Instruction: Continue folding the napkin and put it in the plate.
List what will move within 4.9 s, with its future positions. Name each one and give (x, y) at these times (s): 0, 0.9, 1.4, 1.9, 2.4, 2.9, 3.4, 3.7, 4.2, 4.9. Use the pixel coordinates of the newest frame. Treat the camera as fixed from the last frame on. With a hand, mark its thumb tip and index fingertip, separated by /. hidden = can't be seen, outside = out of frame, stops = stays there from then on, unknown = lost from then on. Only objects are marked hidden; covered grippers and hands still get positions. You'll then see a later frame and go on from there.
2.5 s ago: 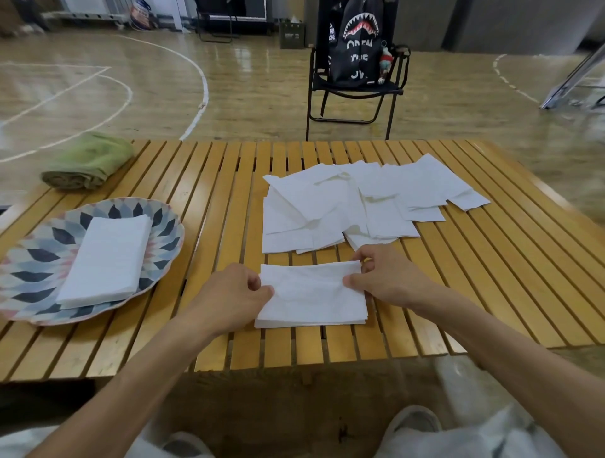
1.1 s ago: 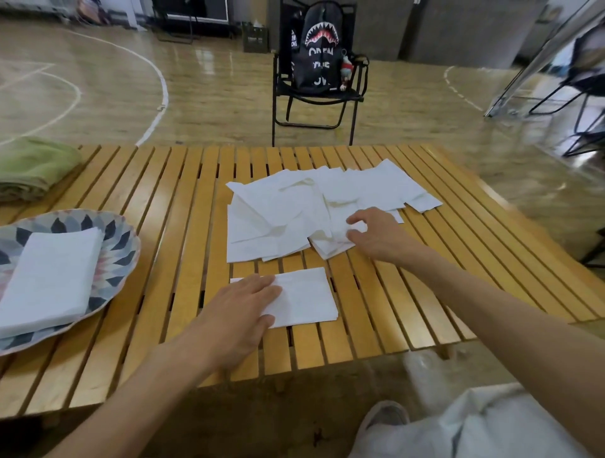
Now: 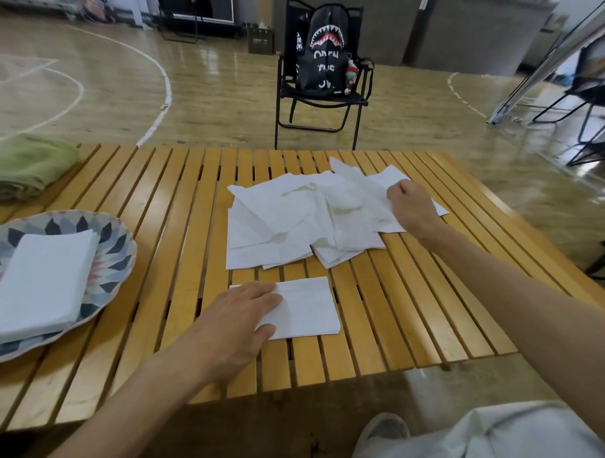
white paper napkin: (364, 186) (333, 268) (289, 272) (287, 270) (280, 270) (285, 266) (287, 252) (284, 272) (286, 302) (288, 309)
left hand: (277, 318)/(286, 281) (285, 279)/(261, 224) (245, 247)/(245, 230) (233, 246)/(233, 226) (235, 248)/(234, 235) (238, 250)/(234, 246) (229, 238)/(245, 253) (243, 277)/(247, 259) (241, 299)/(248, 285) (278, 317)/(287, 294)
right hand: (393, 191)/(394, 200) (368, 224)/(345, 224) (334, 242)/(323, 233) (330, 247)/(326, 225) (326, 251)/(327, 241) (334, 235)/(340, 246) (347, 226)/(336, 255) (327, 276)/(323, 262) (326, 295)/(321, 294) (302, 317)/(299, 301)

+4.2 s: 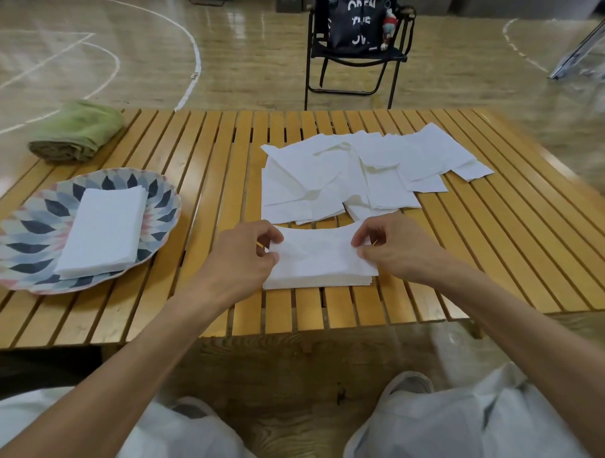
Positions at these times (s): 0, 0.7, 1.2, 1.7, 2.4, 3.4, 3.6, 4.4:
white paper napkin: (320, 252) (322, 260) (343, 254) (343, 254) (343, 254) (343, 254) (343, 254) hidden
white paper napkin: hidden hidden (433, 153) (428, 153) (419, 138) (331, 236) (330, 247) (325, 257)
left hand: (277, 249)/(284, 236) (312, 266)/(321, 246) (320, 270)/(325, 240) (338, 266)/(343, 234) (333, 266)/(338, 235) (288, 225)/(296, 227) (288, 237)/(292, 244) (289, 250)/(279, 250)
right hand: (359, 248)/(353, 247) (335, 268)/(332, 254) (351, 246)/(350, 231) (438, 167)/(442, 167) (450, 133)/(445, 140) (361, 236)/(360, 221) (360, 243)/(361, 225) (359, 249)/(363, 224)

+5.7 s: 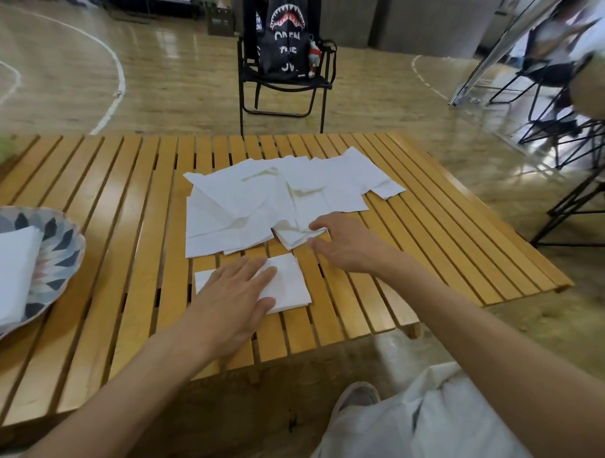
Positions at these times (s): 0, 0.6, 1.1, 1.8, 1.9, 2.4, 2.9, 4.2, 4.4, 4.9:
stack of folded white napkins: (279, 285) (279, 285) (279, 285) (279, 285) (279, 285) (279, 285) (279, 285) (250, 293) (252, 297) (255, 319)
white paper napkin: (344, 194) (339, 194) (345, 185) (281, 240) (277, 244) (239, 248) (243, 257) (249, 290) (250, 296) hidden
left hand: (274, 292)/(276, 257) (274, 294)/(279, 258) (267, 299)/(272, 263) (230, 239)/(229, 231) (223, 239)/(230, 240) (191, 230)/(208, 243) (201, 271)/(212, 226) (223, 290)/(224, 271) (234, 299)/(232, 287) (246, 318)/(246, 268)
right hand: (308, 235)/(309, 220) (331, 204)/(341, 206) (360, 161)/(357, 168) (313, 203)/(305, 217) (310, 204)/(301, 218) (293, 220)/(286, 231) (281, 248)/(282, 235) (275, 277)/(273, 253) (268, 292)/(261, 256) (273, 311)/(258, 287)

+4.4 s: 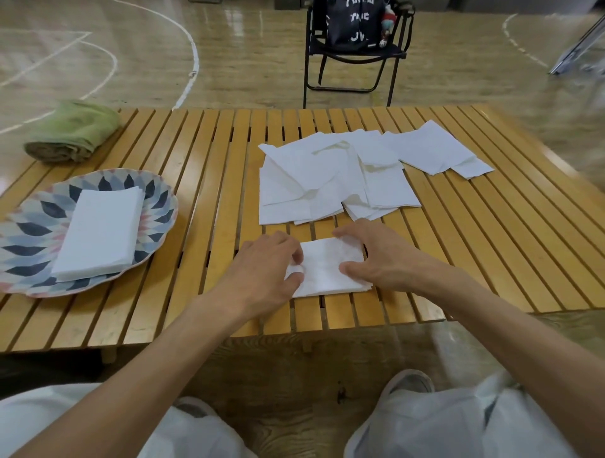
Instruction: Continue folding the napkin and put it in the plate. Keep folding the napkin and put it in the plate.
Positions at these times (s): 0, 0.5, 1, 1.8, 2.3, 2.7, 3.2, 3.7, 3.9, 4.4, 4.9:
stack of folded white napkins: (321, 267) (324, 289) (319, 230) (297, 191) (122, 186) (100, 219) (107, 225) (90, 231) stops
left hand: (305, 267)/(304, 256) (316, 286)/(318, 239) (320, 238)/(319, 216) (277, 192)/(283, 182) (89, 186)/(97, 171) (72, 218)/(66, 200) (86, 241)/(97, 205) (159, 201)/(171, 180) (243, 182)/(254, 158) (278, 153)/(270, 139) (271, 153)/(252, 140)
right hand: (337, 264)/(331, 229) (342, 283)/(330, 257) (329, 226)/(327, 213) (309, 208)/(296, 208) (151, 173)/(144, 190) (126, 208)/(133, 219) (106, 220)/(109, 209) (163, 191)/(164, 182) (267, 172)/(265, 166) (322, 178)/(323, 184) (347, 145)/(350, 133)

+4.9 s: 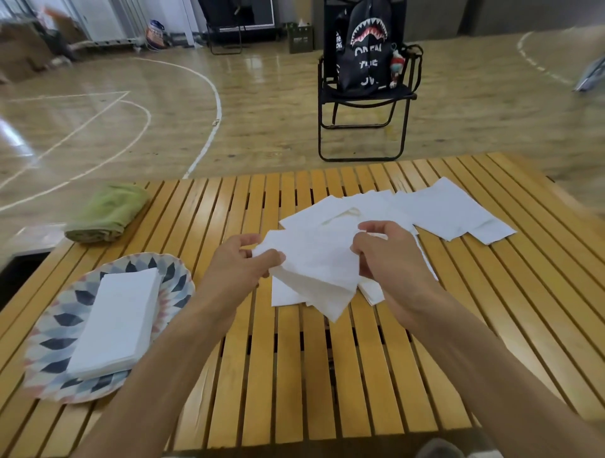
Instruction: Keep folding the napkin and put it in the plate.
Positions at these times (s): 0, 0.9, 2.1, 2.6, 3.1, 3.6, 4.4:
white paper napkin: (315, 265) (300, 272) (297, 285) (309, 312) (320, 345) (324, 345) (326, 335)
left hand: (279, 252)/(262, 234) (251, 257)/(261, 251) (255, 258)/(252, 252) (285, 286)/(288, 291) (289, 326)/(284, 315) (299, 332)/(307, 319) (306, 327)/(312, 311)
right hand: (353, 241)/(356, 226) (344, 254)/(339, 244) (320, 279)/(316, 279) (330, 277)/(332, 285) (349, 311)/(349, 304) (348, 311)/(341, 309) (378, 236)/(381, 222)

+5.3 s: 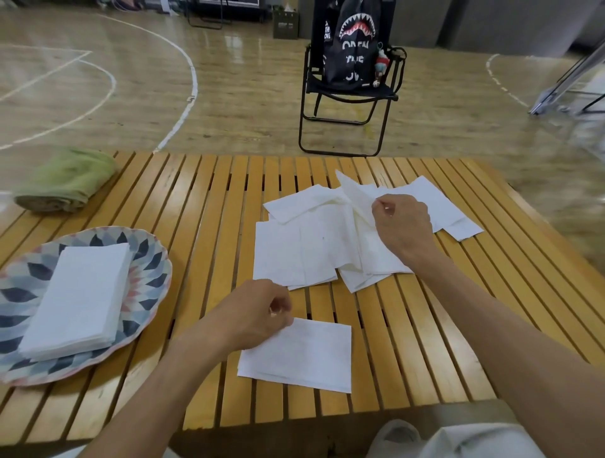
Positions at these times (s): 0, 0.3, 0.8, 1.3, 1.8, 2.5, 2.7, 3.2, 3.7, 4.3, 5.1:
white paper napkin: (360, 198) (332, 248) (307, 289) (308, 319) (301, 352) (298, 349) (301, 344) (308, 332) stops
white paper napkin: hidden hidden (370, 208) (370, 208) (370, 208) (370, 208) (370, 208) (370, 208) (370, 208) (371, 213) (311, 285)
left hand: (293, 313)/(292, 311) (298, 254)/(289, 250) (281, 263)/(287, 258) (271, 291)/(275, 297) (264, 323)/(260, 325) (256, 328)/(251, 323) (260, 316)/(254, 299) (287, 341)/(290, 320) (295, 332)/(295, 314) (304, 304)/(303, 283) (275, 273)/(283, 269)
right hand: (380, 200)/(372, 208) (367, 220)/(353, 227) (335, 286)/(333, 275) (343, 310)/(344, 315) (332, 344)/(345, 344) (331, 346)/(345, 334) (337, 322)/(349, 302) (326, 330)/(325, 310) (366, 240)/(365, 232) (391, 211)/(383, 206) (348, 292)/(351, 286)

